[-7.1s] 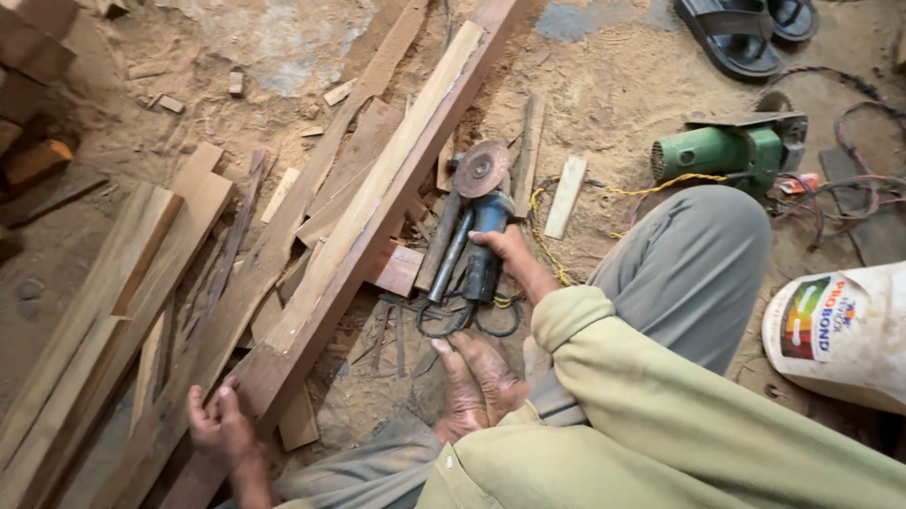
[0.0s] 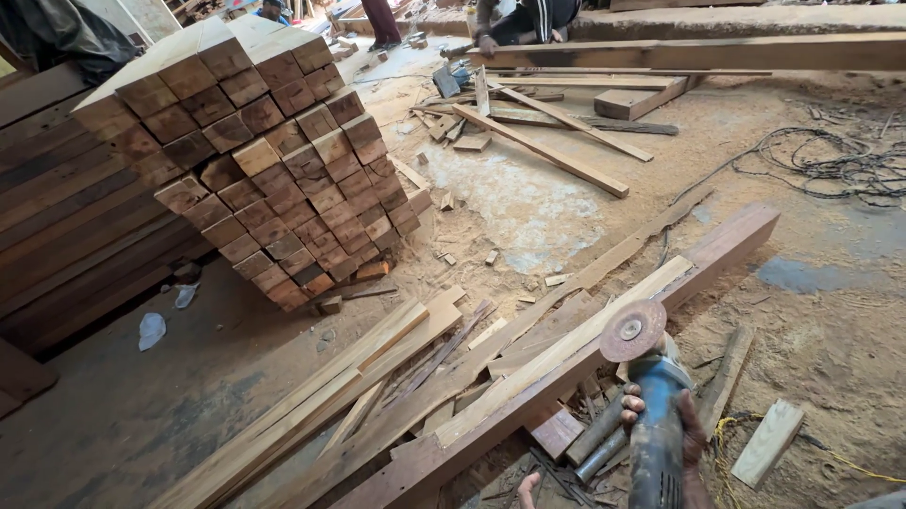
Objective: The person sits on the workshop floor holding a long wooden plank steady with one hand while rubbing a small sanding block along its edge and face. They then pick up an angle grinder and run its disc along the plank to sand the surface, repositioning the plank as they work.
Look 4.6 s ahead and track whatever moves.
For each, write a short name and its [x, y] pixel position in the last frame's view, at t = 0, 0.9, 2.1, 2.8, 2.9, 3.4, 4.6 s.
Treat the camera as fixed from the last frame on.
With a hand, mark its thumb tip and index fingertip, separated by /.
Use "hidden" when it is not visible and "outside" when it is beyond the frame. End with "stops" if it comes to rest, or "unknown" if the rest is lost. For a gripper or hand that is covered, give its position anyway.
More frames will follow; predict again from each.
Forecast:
blue angle grinder with green disc: [654, 410] [667, 401] [639, 428] [584, 420] [575, 422] [565, 422] [486, 452]
right hand: [690, 392]/[637, 381] [702, 392]/[656, 362] [657, 406]/[621, 411] [573, 408]/[581, 380] [563, 411]/[582, 376] [549, 415]/[566, 375] [480, 465]/[473, 408]

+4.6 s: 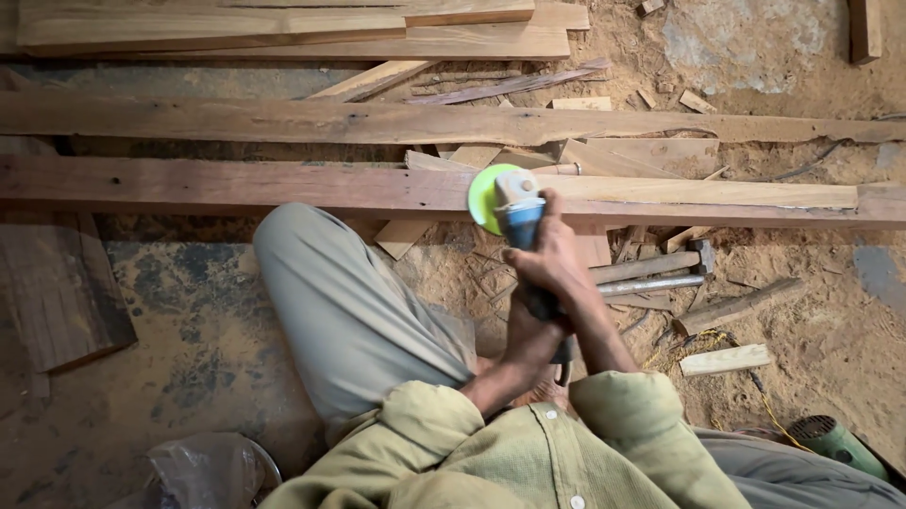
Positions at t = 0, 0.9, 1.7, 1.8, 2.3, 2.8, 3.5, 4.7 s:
blue angle grinder with green disc: [529, 247] [538, 257] [544, 247] [560, 247] [549, 256] [569, 263] [518, 246] [526, 263]
left hand: [579, 315]/[569, 290] [591, 323]/[580, 300] [596, 316]/[586, 299] [611, 321]/[602, 306] [586, 335]/[579, 311] [615, 340]/[601, 317] [569, 311]/[560, 295] [576, 339]/[566, 319]
right hand: [512, 253]/[541, 192] [525, 242]/[555, 201] [526, 234]/[560, 193] [545, 232]/[580, 194] [536, 235]/[578, 194] [556, 237]/[585, 207] [500, 223]/[544, 185] [520, 239]/[552, 205]

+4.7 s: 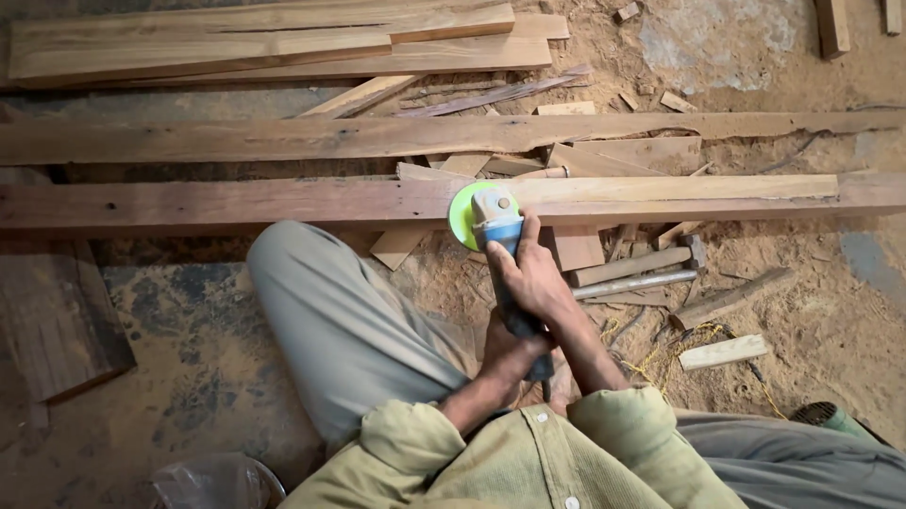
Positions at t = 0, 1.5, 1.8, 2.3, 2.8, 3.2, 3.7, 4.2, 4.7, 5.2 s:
blue angle grinder with green disc: [507, 266] [668, 252] [705, 259] [596, 262] [597, 252] [676, 256] [498, 261] [636, 253] [718, 259] [546, 269]
left hand: [559, 338]/[549, 319] [714, 325]/[702, 300] [741, 331]/[735, 307] [621, 338]/[614, 316] [634, 330]/[626, 312] [687, 332]/[677, 317] [551, 327]/[536, 302] [664, 326]/[654, 305] [732, 329]/[726, 315] [596, 340]/[585, 324]
right hand: [499, 243]/[529, 208] [655, 219]/[687, 209] [700, 224]/[734, 221] [588, 229]/[622, 214] [587, 228]/[636, 199] [678, 225]/[715, 214] [485, 241]/[527, 198] [628, 226]/[662, 197] [722, 226]/[762, 215] [539, 248]/[572, 215]

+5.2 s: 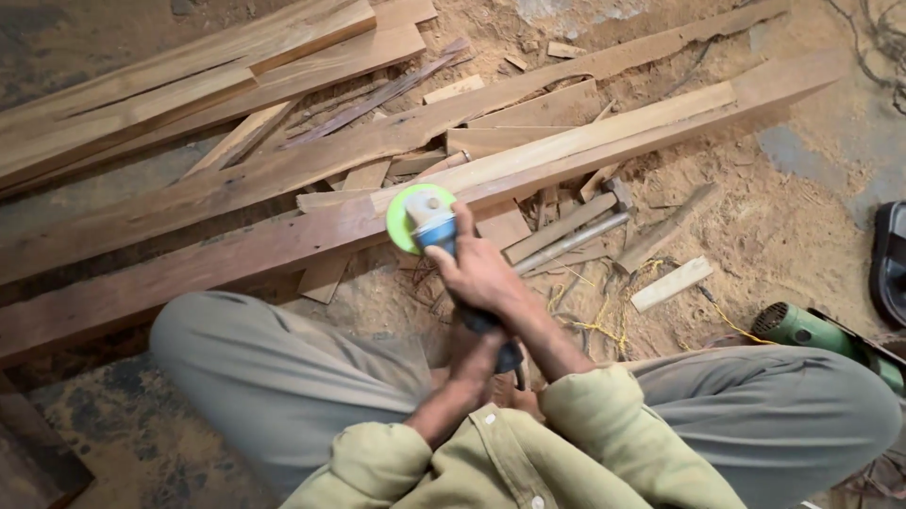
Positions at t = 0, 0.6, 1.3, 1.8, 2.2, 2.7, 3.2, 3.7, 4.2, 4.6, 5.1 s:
blue angle grinder with green disc: [450, 266] [590, 219] [533, 236] [546, 217] [611, 194] [614, 207] [461, 260] [620, 217] [621, 215] [453, 255] [592, 197]
left hand: [517, 321]/[506, 307] [647, 284]/[635, 262] [573, 311]/[564, 290] [596, 279]/[588, 256] [657, 259]/[652, 239] [631, 281]/[622, 261] [514, 324]/[510, 312] [672, 284]/[661, 258] [646, 289]/[633, 263] [507, 314]/[501, 307] [644, 256]/[633, 228]
right hand: [434, 248]/[462, 202] [573, 197]/[598, 161] [520, 214]/[555, 185] [525, 194]/[563, 157] [595, 164]/[629, 135] [607, 180]/[646, 165] [453, 269]/[471, 197] [603, 217]/[636, 165] [604, 207]/[647, 170] [448, 265]/[473, 198] [568, 202]/[611, 140]

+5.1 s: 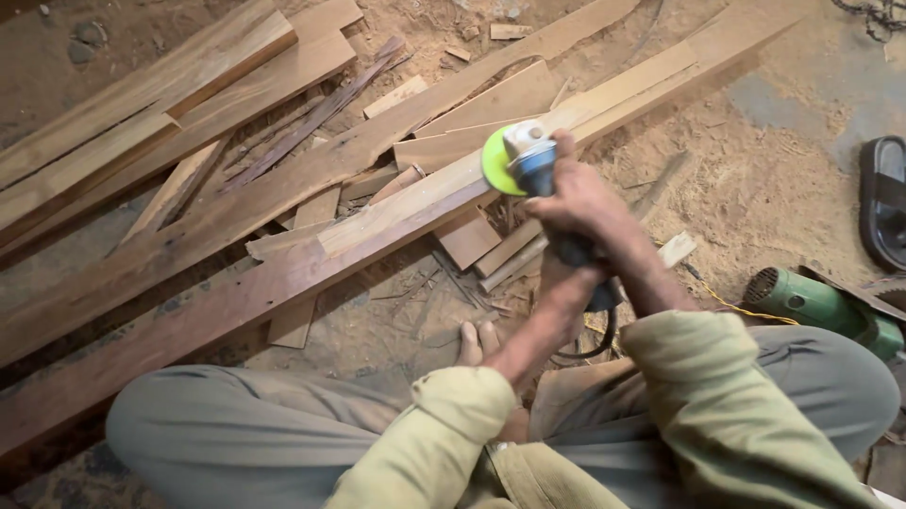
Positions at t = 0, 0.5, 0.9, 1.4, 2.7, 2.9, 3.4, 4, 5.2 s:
blue angle grinder with green disc: [549, 199] [601, 189] [430, 286] [542, 231] [526, 214] [571, 192] [582, 184] [478, 253] [524, 240]
left hand: [612, 258]/[597, 227] [633, 261]/[624, 244] [497, 348]/[496, 328] [607, 295]/[590, 273] [598, 270]/[582, 244] [640, 252]/[623, 225] [618, 255]/[605, 235] [543, 309]/[530, 286] [594, 298]/[575, 268]
right hand: [526, 207]/[561, 133] [578, 181]/[632, 141] [419, 291]/[438, 213] [523, 235]/[543, 171] [512, 223]/[537, 143] [555, 198]/[584, 125] [567, 173]/[612, 127] [463, 257]/[481, 183] [509, 242]/[528, 171]

